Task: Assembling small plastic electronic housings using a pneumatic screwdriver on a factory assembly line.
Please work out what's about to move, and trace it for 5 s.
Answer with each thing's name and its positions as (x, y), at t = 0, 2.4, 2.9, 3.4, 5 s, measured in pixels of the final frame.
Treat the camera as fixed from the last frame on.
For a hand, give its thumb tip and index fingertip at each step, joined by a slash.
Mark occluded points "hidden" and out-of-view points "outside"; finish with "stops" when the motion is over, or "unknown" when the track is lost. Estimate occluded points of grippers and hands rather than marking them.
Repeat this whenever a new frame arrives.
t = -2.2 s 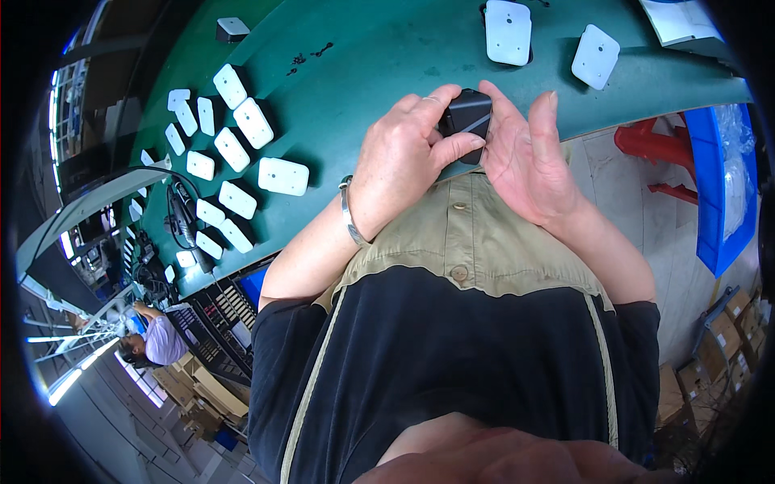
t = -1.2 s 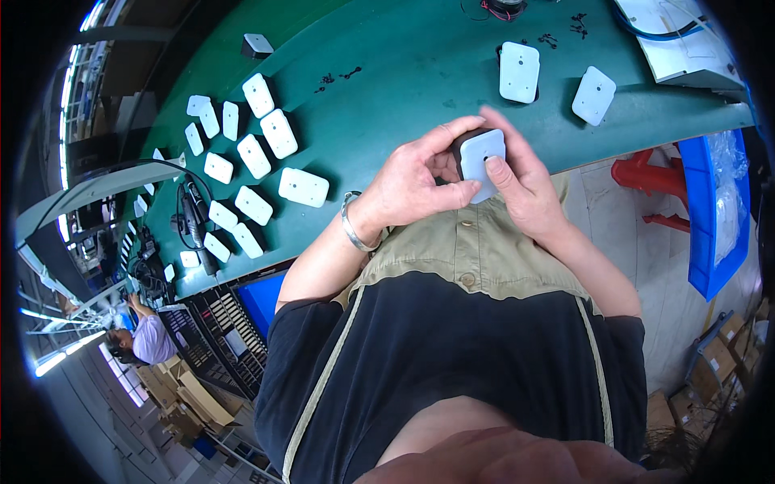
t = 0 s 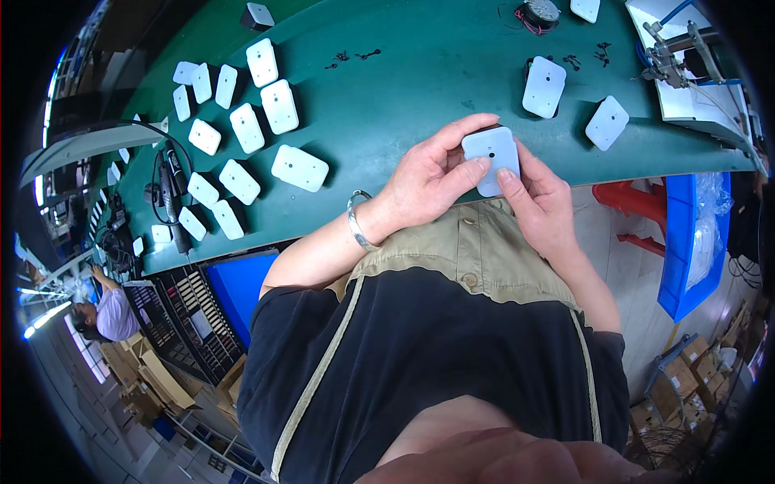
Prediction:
black housing with white cover: (492, 161) (495, 167) (482, 159) (462, 146) (491, 143)
pneumatic screwdriver with blue hose: (687, 57) hidden (566, 74) (559, 125) hidden
left hand: (492, 167)/(500, 121) (503, 166)/(513, 139) (489, 159)/(497, 130) (470, 134)/(476, 115) (482, 139)/(494, 121)

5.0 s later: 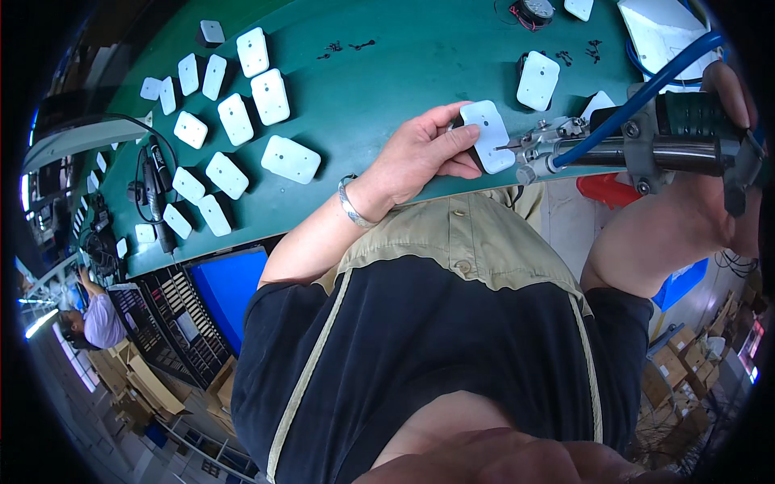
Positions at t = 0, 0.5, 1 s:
black housing with white cover: (487, 136) (486, 134) (441, 112)
left hand: (479, 131)/(490, 114) (479, 125)/(494, 118) (442, 103)/(446, 82)

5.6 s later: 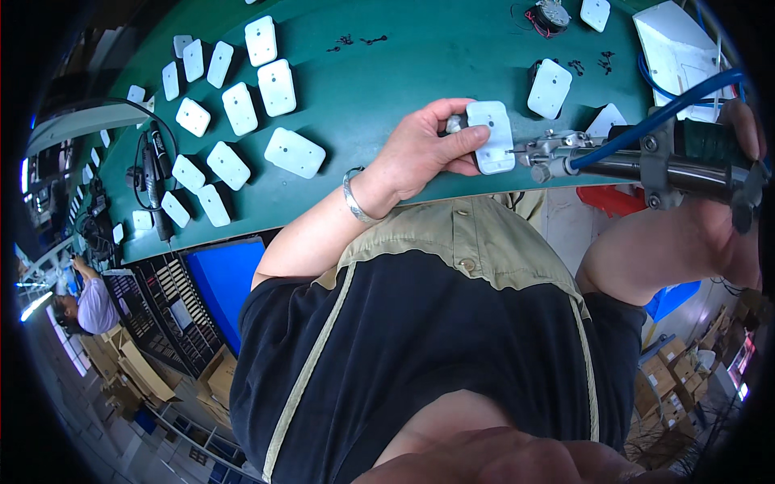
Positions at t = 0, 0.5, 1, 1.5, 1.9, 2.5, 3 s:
pneumatic screwdriver with blue hose: hidden hidden hidden (690, 198) (691, 183) (687, 148) (663, 139)
black housing with white cover: (489, 137) (500, 136) (458, 110) outside outside outside hidden
black housing with white cover: hidden hidden hidden outside outside (463, 5) (485, 155)
left hand: (485, 131)/(487, 111) (501, 129)/(504, 114) (459, 98)/(463, 80) outside outside outside (498, 149)/(501, 124)

